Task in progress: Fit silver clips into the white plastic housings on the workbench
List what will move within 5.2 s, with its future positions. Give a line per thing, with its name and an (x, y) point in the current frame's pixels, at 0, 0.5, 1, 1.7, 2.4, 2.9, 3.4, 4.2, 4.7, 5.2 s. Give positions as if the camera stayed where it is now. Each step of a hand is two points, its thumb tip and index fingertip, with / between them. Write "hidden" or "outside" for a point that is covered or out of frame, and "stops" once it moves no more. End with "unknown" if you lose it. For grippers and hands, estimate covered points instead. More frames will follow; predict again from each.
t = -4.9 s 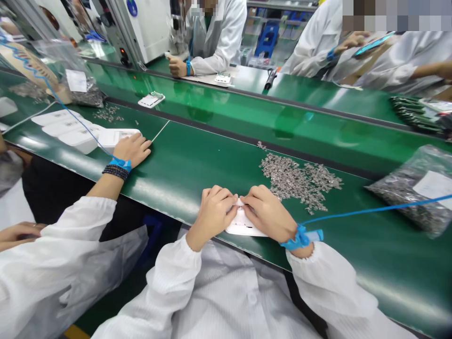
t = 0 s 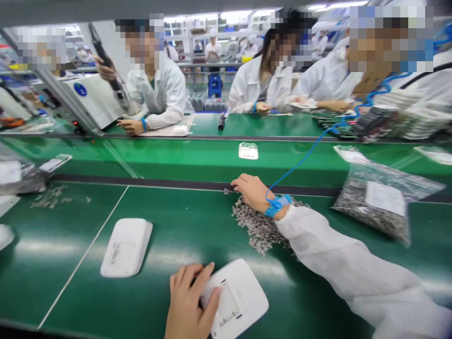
white plastic housing: (234, 299) hidden hidden (210, 315) (217, 309) (213, 310) (213, 310) (214, 313) (214, 312) (138, 273)

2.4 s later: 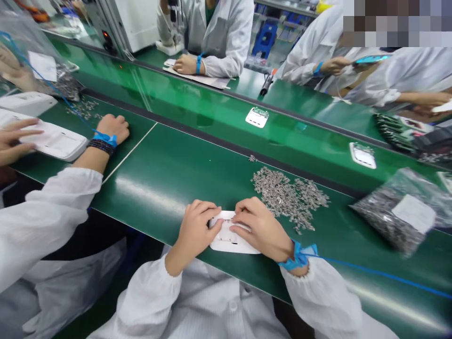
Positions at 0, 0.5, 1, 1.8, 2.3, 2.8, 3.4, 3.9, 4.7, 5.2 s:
white plastic housing: (233, 233) (231, 232) (230, 233) (230, 233) (231, 234) (171, 189) (95, 149) stops
white plastic housing: hidden hidden hidden hidden hidden hidden hidden hidden (261, 257) (245, 251)
left hand: (221, 218)/(225, 212) (222, 218)/(225, 214) (222, 219)/(224, 214) (223, 219)/(224, 216) (223, 218)/(224, 216) (163, 187)/(158, 178) (217, 216)/(220, 207) (181, 184)/(185, 179) (248, 253)/(253, 232) (232, 233)/(239, 223)
right hand: (232, 225)/(233, 225) (232, 224)/(231, 228) (232, 223)/(230, 228) (231, 223)/(231, 230) (234, 219)/(230, 214) (266, 220)/(267, 219) unknown

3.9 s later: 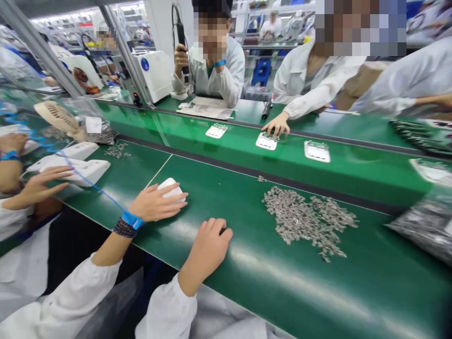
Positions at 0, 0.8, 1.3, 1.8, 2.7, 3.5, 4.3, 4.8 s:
white plastic housing: hidden (280, 286) (263, 279) (264, 275) (266, 274) (249, 277) (250, 277) (253, 274)
small silver clip: hidden hidden (324, 251) (327, 255) (336, 264) (242, 256) hidden hidden
left hand: (194, 207)/(197, 203) (267, 283)/(270, 257) (247, 259)/(253, 247) (250, 257)/(254, 247) (252, 258)/(255, 246) (238, 259)/(242, 251) (237, 255)/(240, 254) (236, 253)/(239, 251)

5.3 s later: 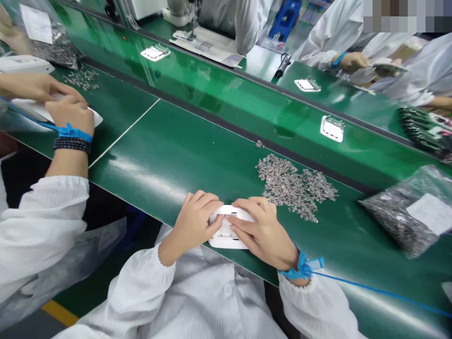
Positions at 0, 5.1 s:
right hand: (235, 224)/(226, 219) (310, 214)/(305, 214)

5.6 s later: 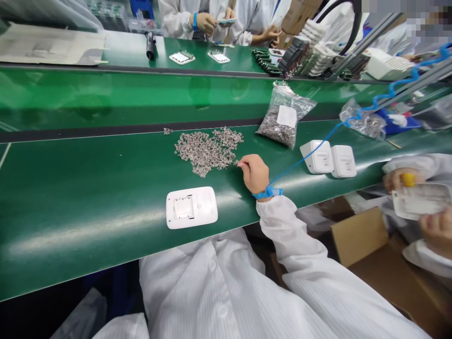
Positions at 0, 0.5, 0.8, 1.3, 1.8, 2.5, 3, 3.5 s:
white plastic housing: (191, 207) (195, 208) (199, 215) (196, 220) (199, 221) (196, 218) stops
small silver clip: (237, 164) (212, 181) (185, 199) hidden hidden hidden hidden hidden
right hand: (240, 161)/(237, 165) (219, 183)/(212, 184) (193, 200)/(188, 202) (185, 206)/(188, 208) (183, 206)/(184, 204) (193, 219)/(186, 212) (194, 218)/(185, 212) (191, 215)/(186, 213)

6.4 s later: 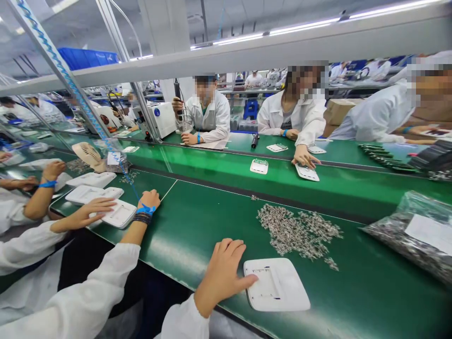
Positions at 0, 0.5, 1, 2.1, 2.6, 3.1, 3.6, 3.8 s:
left hand: (255, 279)/(247, 247) (250, 274)/(246, 248) (244, 267)/(247, 249) (242, 243)/(241, 230) (250, 212)/(250, 217) (249, 209)/(250, 214) (251, 212)/(252, 216) (252, 212)/(250, 218)

